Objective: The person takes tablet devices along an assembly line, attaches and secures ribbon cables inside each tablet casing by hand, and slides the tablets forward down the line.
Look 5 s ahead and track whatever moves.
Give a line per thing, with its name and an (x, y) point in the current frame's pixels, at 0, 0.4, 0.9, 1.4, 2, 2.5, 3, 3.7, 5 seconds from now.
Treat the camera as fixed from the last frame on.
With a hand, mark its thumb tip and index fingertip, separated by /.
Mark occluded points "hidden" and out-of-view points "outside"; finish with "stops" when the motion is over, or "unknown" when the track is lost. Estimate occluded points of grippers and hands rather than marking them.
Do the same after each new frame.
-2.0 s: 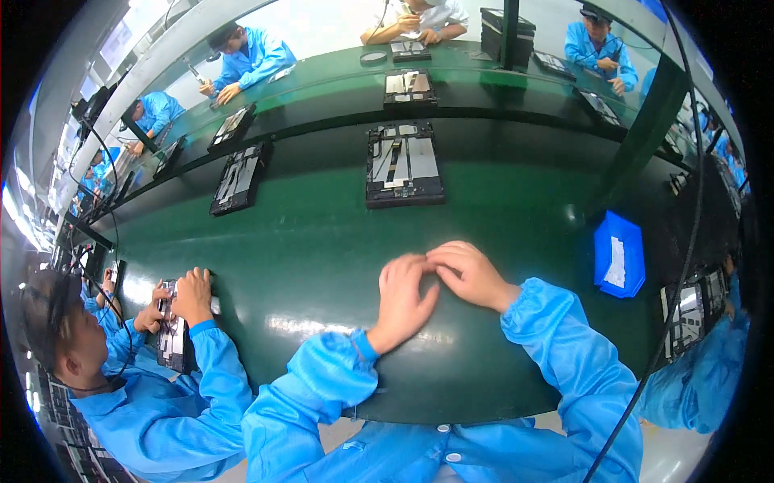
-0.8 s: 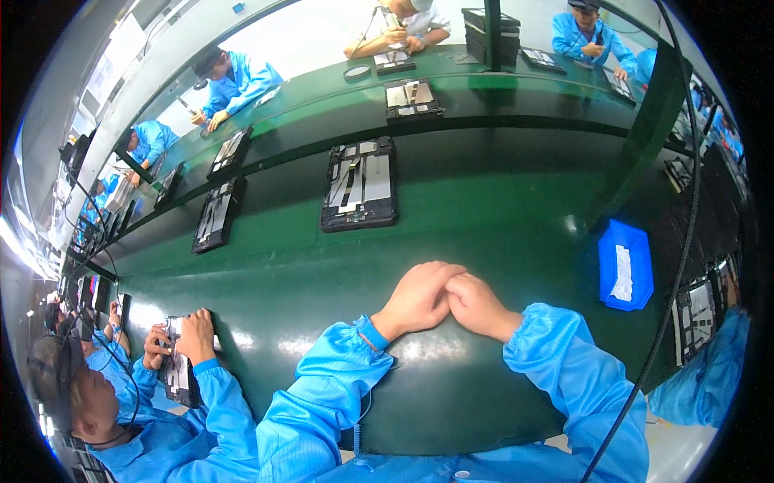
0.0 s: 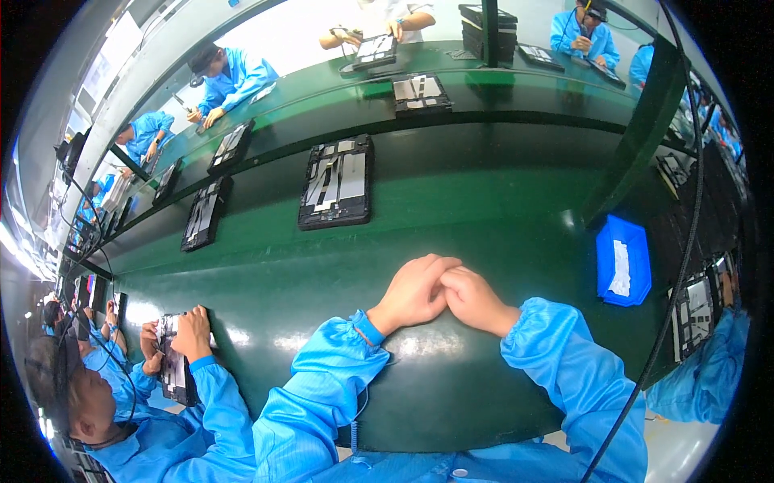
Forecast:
right hand: (447, 290)/(439, 289) (451, 287)/(441, 287) (455, 285)/(445, 285) (459, 283)/(450, 284) (456, 282)/(448, 283) (455, 282)/(447, 283) (458, 280)/(448, 281) stops

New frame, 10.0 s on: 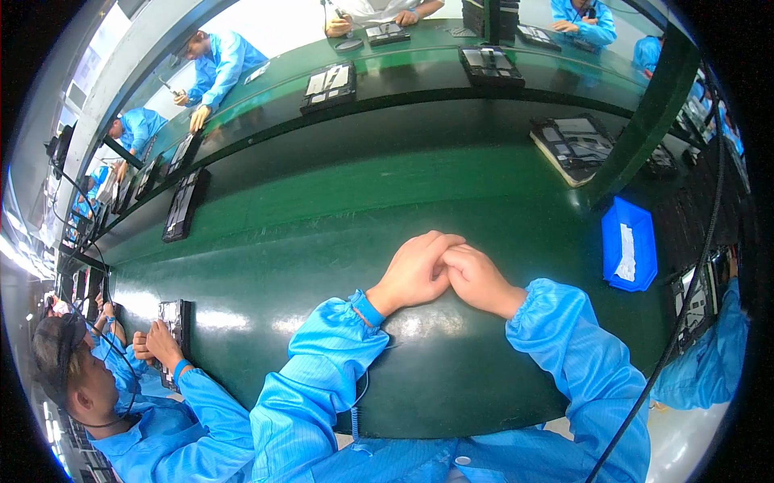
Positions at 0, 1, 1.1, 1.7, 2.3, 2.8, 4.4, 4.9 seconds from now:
open tablet with gold edge: (573, 149) (573, 149) (573, 149) (573, 149) (534, 158) (499, 147) (425, 322) (425, 316)
right hand: (450, 267)/(440, 267) (450, 267)/(439, 268) (449, 267)/(439, 268) (481, 158)/(466, 154) (533, 130)/(526, 123) (523, 117)/(510, 104) (489, 319)/(482, 295) (431, 376)/(430, 363)

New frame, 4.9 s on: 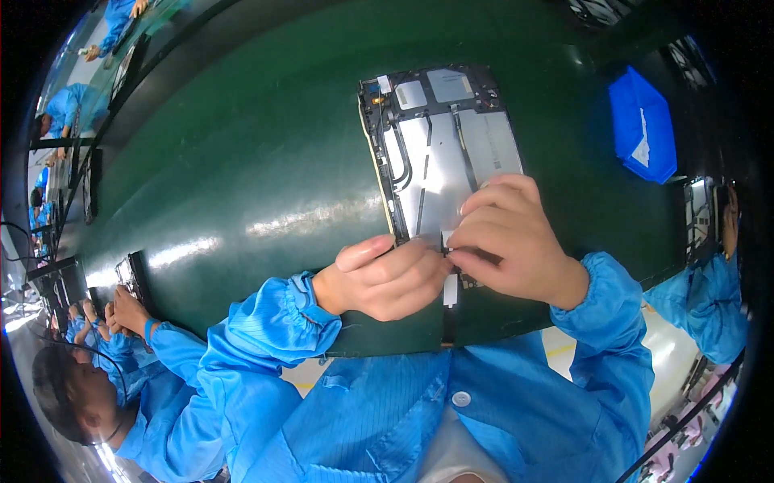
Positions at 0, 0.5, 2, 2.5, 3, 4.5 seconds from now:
left hand: (426, 265)/(436, 261) (428, 259)/(440, 259) (430, 178)/(421, 129) (461, 229)/(465, 211) (465, 262)/(478, 256) (478, 202)/(470, 196)
right hand: (460, 258)/(460, 240) (461, 247)/(459, 232) (486, 222)/(470, 186) (492, 228)/(497, 221) (493, 245)/(490, 232) (501, 257)/(499, 249)

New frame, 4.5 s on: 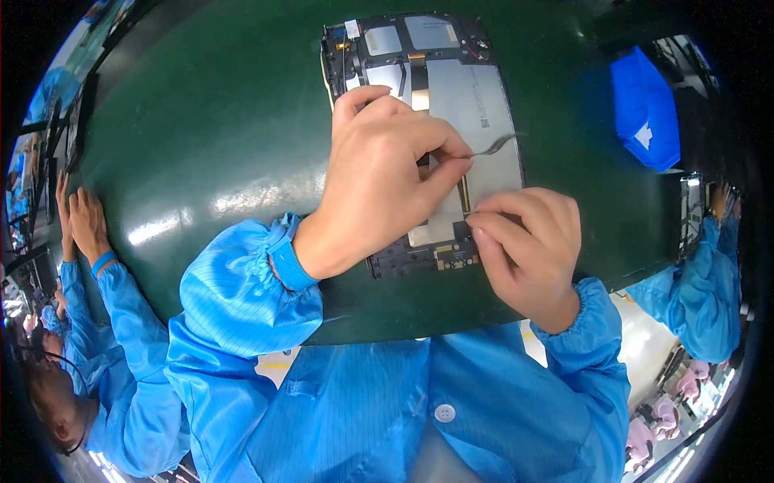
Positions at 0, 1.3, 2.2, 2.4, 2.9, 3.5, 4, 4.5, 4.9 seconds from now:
open tablet with gold edge: (426, 142) (426, 142) (383, 142) (395, 132) (203, 1) (144, 34) stops
open black tablet with loose antenna wire: outside outside outside outside outside outside outside (450, 66) (454, 95)
left hand: (457, 164)/(448, 156) (450, 165)/(442, 156) (357, 141)/(303, 80) (349, 143)/(311, 87) (454, 242)/(490, 216) (443, 195)/(473, 143) (411, 138)/(397, 79) (419, 203)/(369, 125) (427, 183)/(420, 121)
right hand: (482, 232)/(481, 222) (479, 236)/(477, 220) (473, 185)/(490, 114) (485, 157)/(499, 92) outside outside outside (529, 97)/(515, 68) (528, 147)/(521, 104)

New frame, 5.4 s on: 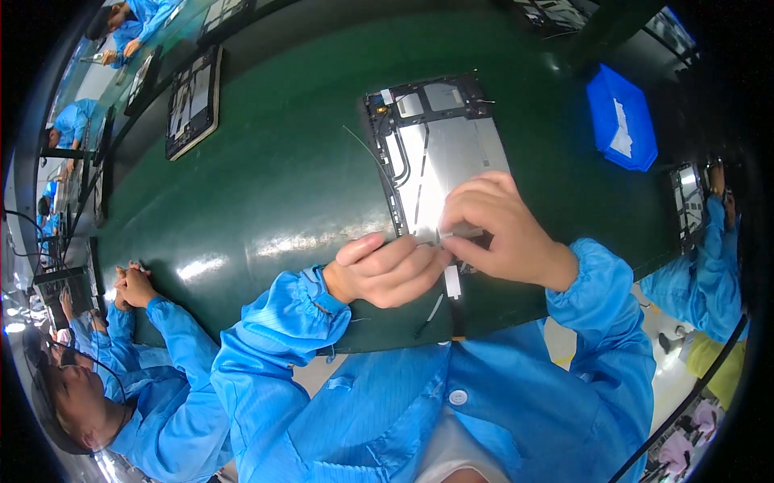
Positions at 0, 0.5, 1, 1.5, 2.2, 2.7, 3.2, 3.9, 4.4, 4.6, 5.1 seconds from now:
white adhesive backing strip: (452, 281) (556, 108) (624, 135) stops
left hand: (428, 255)/(444, 250) (438, 221)/(441, 214) (434, 183)/(430, 176) (424, 174)/(418, 142) (447, 242)/(451, 224) (462, 224)/(459, 202) (460, 256)/(473, 251) (459, 187)/(451, 186) (464, 190)/(450, 188) stops
right hand: (454, 239)/(453, 226) (574, 106)/(575, 106) (522, 194)/(510, 171) (470, 212)/(453, 183) (474, 239)/(473, 227) (477, 236)/(481, 227) (477, 234)/(478, 225) (583, 164)/(583, 154) (489, 248)/(483, 233) stops

